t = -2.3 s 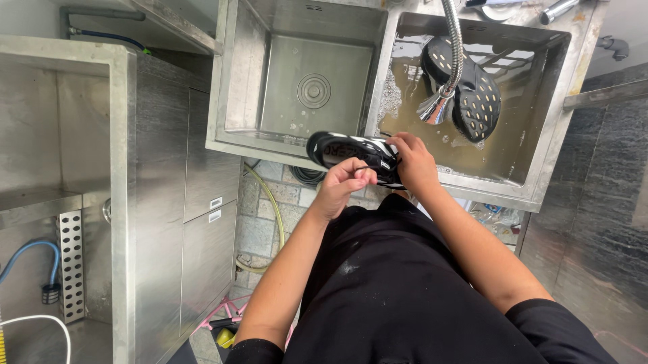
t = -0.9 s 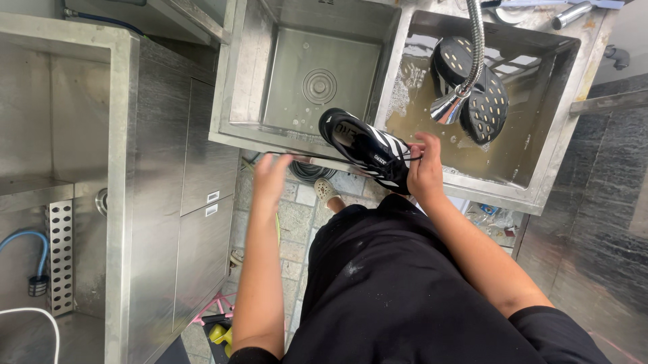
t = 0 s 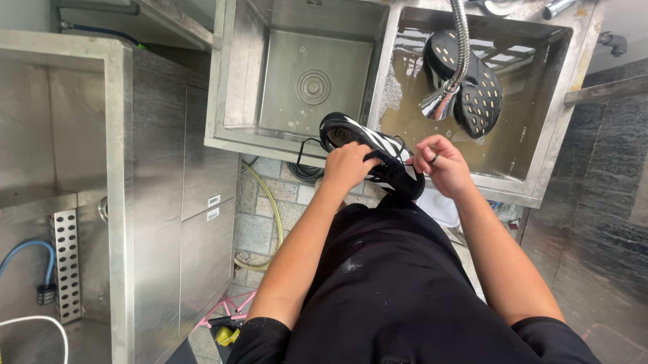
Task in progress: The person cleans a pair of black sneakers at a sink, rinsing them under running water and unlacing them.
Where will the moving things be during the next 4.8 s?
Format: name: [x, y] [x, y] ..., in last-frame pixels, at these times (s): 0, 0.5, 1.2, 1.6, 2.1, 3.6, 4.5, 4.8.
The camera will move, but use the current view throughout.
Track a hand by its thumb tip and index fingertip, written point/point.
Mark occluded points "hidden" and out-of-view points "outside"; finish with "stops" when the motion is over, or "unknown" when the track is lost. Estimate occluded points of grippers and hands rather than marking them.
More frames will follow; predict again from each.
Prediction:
black sneaker with white stripes: [373, 153] [376, 154] [379, 155] [380, 157] [372, 151] [368, 155] [357, 149] [359, 153]
black shoelace: [401, 160] [408, 162] [436, 145] [466, 139] [444, 131] [404, 143] [386, 150] [386, 152]
left hand: [380, 162]/[374, 152] [383, 163]/[376, 152] [378, 169]/[373, 152] [377, 164]/[369, 147] [392, 167]/[384, 168] [354, 134]/[354, 130] [378, 170]/[371, 169] [377, 166]/[374, 169]
right hand: [426, 149]/[420, 148] [424, 172]/[425, 168] [519, 135]/[514, 142] [513, 137]/[513, 123] [389, 192]/[409, 143] [386, 187]/[400, 148] stops

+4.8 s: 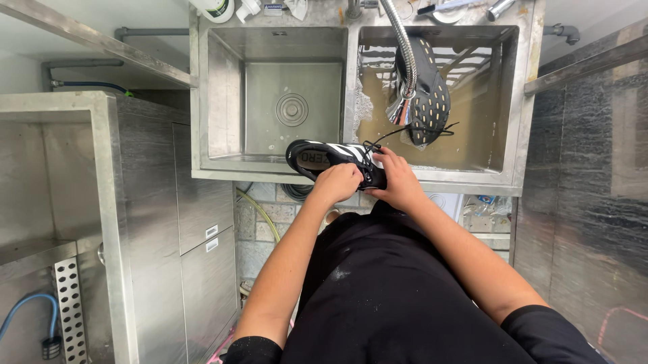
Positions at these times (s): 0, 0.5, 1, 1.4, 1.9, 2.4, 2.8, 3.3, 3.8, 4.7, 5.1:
black shoelace: [368, 159] [363, 159] [352, 150] [353, 157] [350, 158] [347, 157] [316, 145] [366, 161] [360, 172] [261, 221] [355, 166]
left hand: [359, 174]/[357, 176] [360, 170]/[361, 168] [325, 138]/[330, 138] [331, 140]/[333, 133] [326, 136]/[327, 130] [320, 132]/[322, 128] [305, 117]/[297, 104] [365, 180]/[358, 177] [363, 195]/[356, 194] [152, 256]/[159, 272] [357, 180]/[348, 180]
right hand: [369, 194]/[376, 155] [369, 194]/[373, 154] [370, 194]/[371, 154] [360, 199]/[357, 180] [353, 199]/[360, 181] [353, 195]/[363, 182] [364, 185]/[367, 178] [374, 168]/[374, 164] [365, 176]/[372, 163] [369, 175]/[376, 163] [364, 180]/[372, 165]

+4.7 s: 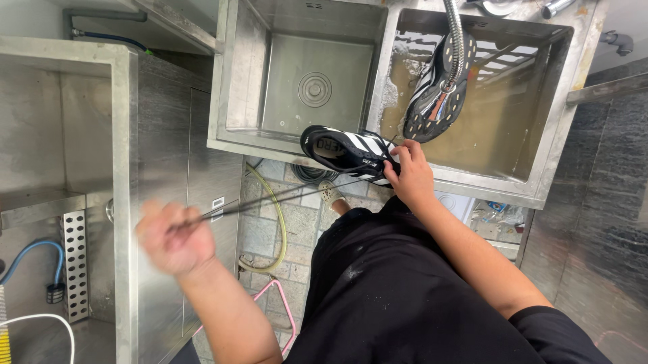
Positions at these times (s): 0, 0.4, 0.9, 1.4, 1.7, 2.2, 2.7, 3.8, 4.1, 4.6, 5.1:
black sneaker with white stripes: [353, 154] [349, 151] [350, 150] [343, 162] [346, 162] [344, 154] [343, 157] [350, 159] stops
black shoelace: [273, 197] [372, 154] [369, 152] [363, 173] [363, 177] [353, 157] [359, 161] [345, 171] [361, 167] [355, 168] [339, 176]
left hand: [160, 219]/[165, 236] [373, 168]/[364, 166] [372, 161]/[369, 164] [356, 182]/[352, 182] [361, 186]/[357, 182] [370, 175]/[364, 175] [373, 172]/[367, 176] [335, 173]/[322, 180] [364, 169]/[359, 162] [357, 177]/[347, 175] [326, 181]/[319, 184]
right hand: [385, 164]/[394, 153] [379, 168]/[390, 154] [379, 163]/[390, 144] [379, 165]/[379, 150] [383, 164]/[384, 156] [386, 158]/[387, 151] [384, 159]/[383, 145] [392, 151]/[388, 146] [387, 160]/[382, 153] [380, 168]/[379, 144] [379, 164]/[378, 143]

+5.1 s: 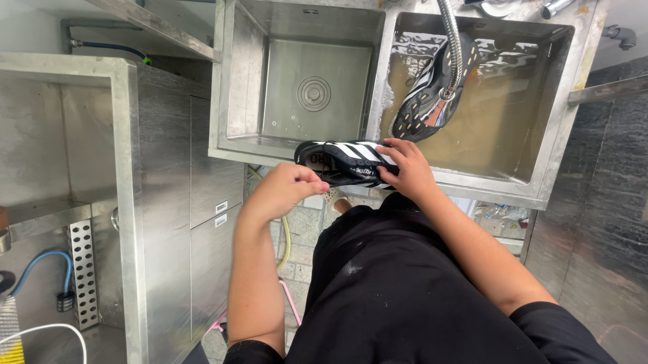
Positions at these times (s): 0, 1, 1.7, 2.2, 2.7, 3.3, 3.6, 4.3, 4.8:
black sneaker with white stripes: [350, 163] [347, 162] [347, 161] [346, 159] [346, 159] [349, 154] [384, 166] [450, 185] [440, 165]
black shoelace: [339, 183] [351, 167] [275, 138] [212, 126] [214, 133] [240, 138] [298, 147] [532, 95] [508, 106]
left hand: [326, 189]/[320, 192] [362, 173]/[353, 171] [264, 127]/[251, 136] [180, 124]/[177, 136] [192, 119]/[201, 120] [232, 135]/[238, 128] [329, 146]/[336, 140] [507, 137]/[515, 132] [410, 154]/[397, 124]
right hand: [380, 168]/[378, 147] [382, 174]/[372, 173] [382, 170]/[377, 170] [382, 170]/[377, 171] [382, 173]/[378, 172] [373, 191]/[376, 175] [411, 196]/[420, 185] [470, 217]/[487, 210] [468, 197]/[479, 192]

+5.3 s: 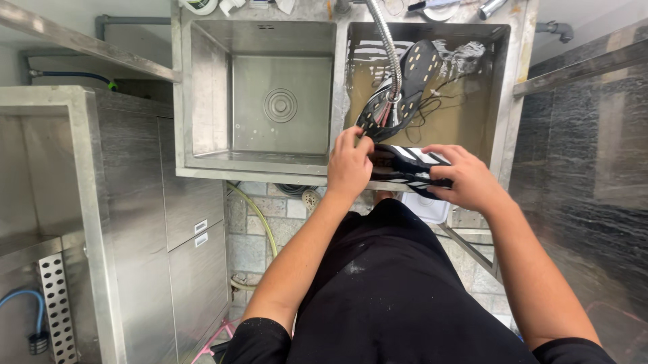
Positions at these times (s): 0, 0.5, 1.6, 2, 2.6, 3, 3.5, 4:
black sneaker with white stripes: [405, 168] [416, 169] stops
left hand: [368, 161]/[370, 150] [386, 162]/[388, 155] [389, 180]/[388, 163] [398, 169]/[395, 163] [403, 179]/[403, 165] [401, 169]/[401, 165] [411, 171]/[409, 164] [411, 168]/[415, 161]
right hand: [431, 192]/[436, 182] [413, 154]/[427, 138] [410, 149]/[408, 144] [416, 162]/[428, 145] [440, 158]/[445, 147] [439, 155]/[443, 145] [437, 150]/[443, 144] [435, 157]/[450, 156]

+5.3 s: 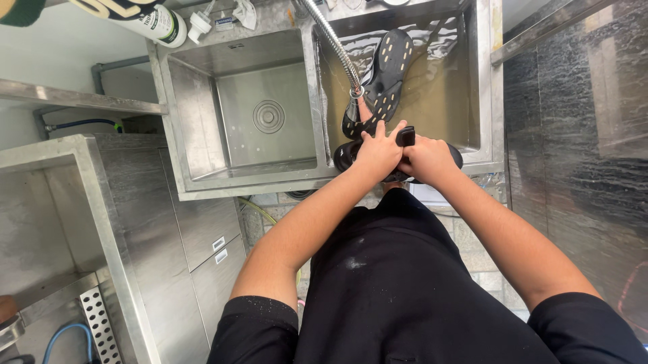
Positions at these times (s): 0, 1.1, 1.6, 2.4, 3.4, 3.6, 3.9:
black sneaker with white stripes: [399, 158] [408, 135] [410, 132] [404, 130] [403, 117] [400, 115] [392, 114]
black sneaker with white stripes: [381, 84] [381, 84] [378, 70] [346, 100] [328, 165] [324, 174] [317, 175]
left hand: [396, 154]/[401, 138] [357, 123]/[346, 120] [366, 109]/[352, 104] [353, 123]/[338, 124] [283, 205]/[288, 184] [274, 207]/[279, 184] [273, 203]/[270, 184]
right hand: [400, 165]/[405, 159] [425, 119]/[415, 111] [414, 148]/[419, 141] [419, 135]/[424, 129] [418, 120]/[423, 116] [416, 112]/[421, 106] [399, 109]/[403, 87]

